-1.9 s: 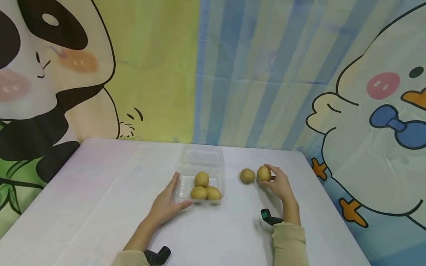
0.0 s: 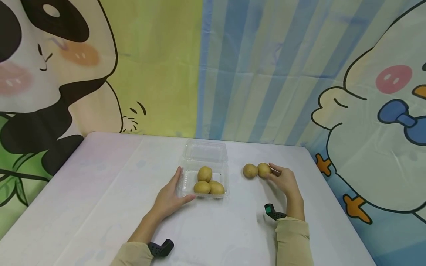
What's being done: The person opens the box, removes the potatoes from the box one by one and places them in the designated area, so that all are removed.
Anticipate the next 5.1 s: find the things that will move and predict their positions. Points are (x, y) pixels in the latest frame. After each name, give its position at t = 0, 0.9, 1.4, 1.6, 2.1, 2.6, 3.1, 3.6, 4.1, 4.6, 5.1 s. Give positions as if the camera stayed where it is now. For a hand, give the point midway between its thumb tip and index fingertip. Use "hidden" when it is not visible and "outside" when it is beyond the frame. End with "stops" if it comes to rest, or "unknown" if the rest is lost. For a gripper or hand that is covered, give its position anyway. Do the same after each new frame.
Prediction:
small yellow potato: (205, 174) (205, 174) (205, 174) (205, 174) (204, 173) (205, 173) (205, 167) (205, 168) (211, 171) (221, 171) (239, 170)
right hand: (266, 169) (252, 153) (214, 164) (207, 170) (201, 174) (201, 171) (201, 166) (201, 166) (203, 169) (213, 169) (232, 170)

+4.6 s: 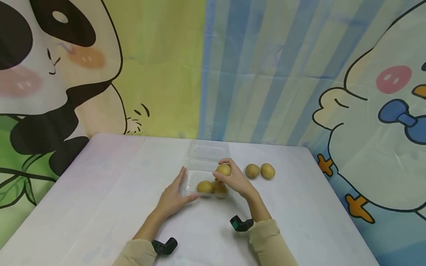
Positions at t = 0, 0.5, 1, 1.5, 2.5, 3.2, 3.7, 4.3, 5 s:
small yellow potato: (224, 171) (241, 169) (274, 164) (286, 166) (283, 174) stops
right hand: (215, 169) (234, 169) (268, 164) (282, 166) (281, 174) (280, 172) (280, 172) (281, 172) (283, 163)

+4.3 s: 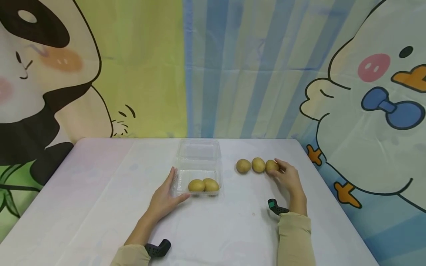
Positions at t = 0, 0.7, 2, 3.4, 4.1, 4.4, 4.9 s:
small yellow potato: (196, 185) (196, 185) (196, 185) (191, 180) (192, 177) (192, 173) (198, 167)
right hand: (272, 165) (273, 157) (203, 174) (186, 181) (187, 177) (188, 174) (194, 169)

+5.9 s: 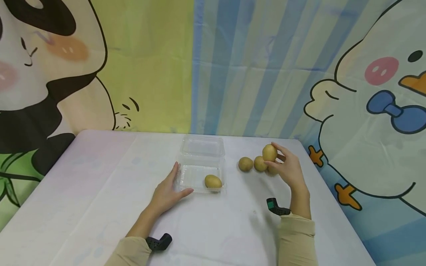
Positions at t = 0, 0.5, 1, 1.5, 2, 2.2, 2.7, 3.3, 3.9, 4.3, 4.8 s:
small yellow potato: (270, 153) (290, 161) (288, 170) stops
small yellow potato: (213, 182) (213, 182) (213, 182) (213, 182) (213, 182) (213, 182) (213, 182) (213, 182) (208, 180) (199, 175) (200, 173)
right hand: (267, 153) (289, 161) (289, 169) (287, 168) (290, 166) (293, 162) (243, 150) (208, 175) (206, 186) (193, 173) (198, 175)

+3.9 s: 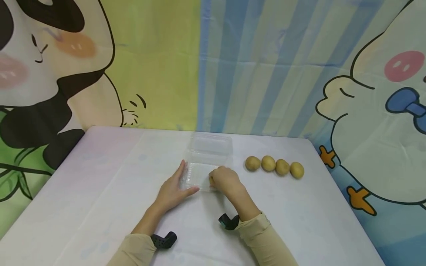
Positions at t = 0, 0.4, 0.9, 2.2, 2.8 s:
small yellow potato: (214, 179) (205, 173) (206, 172) (262, 163) (264, 178)
right hand: (211, 185) (199, 171) (203, 173) (260, 165) (264, 179)

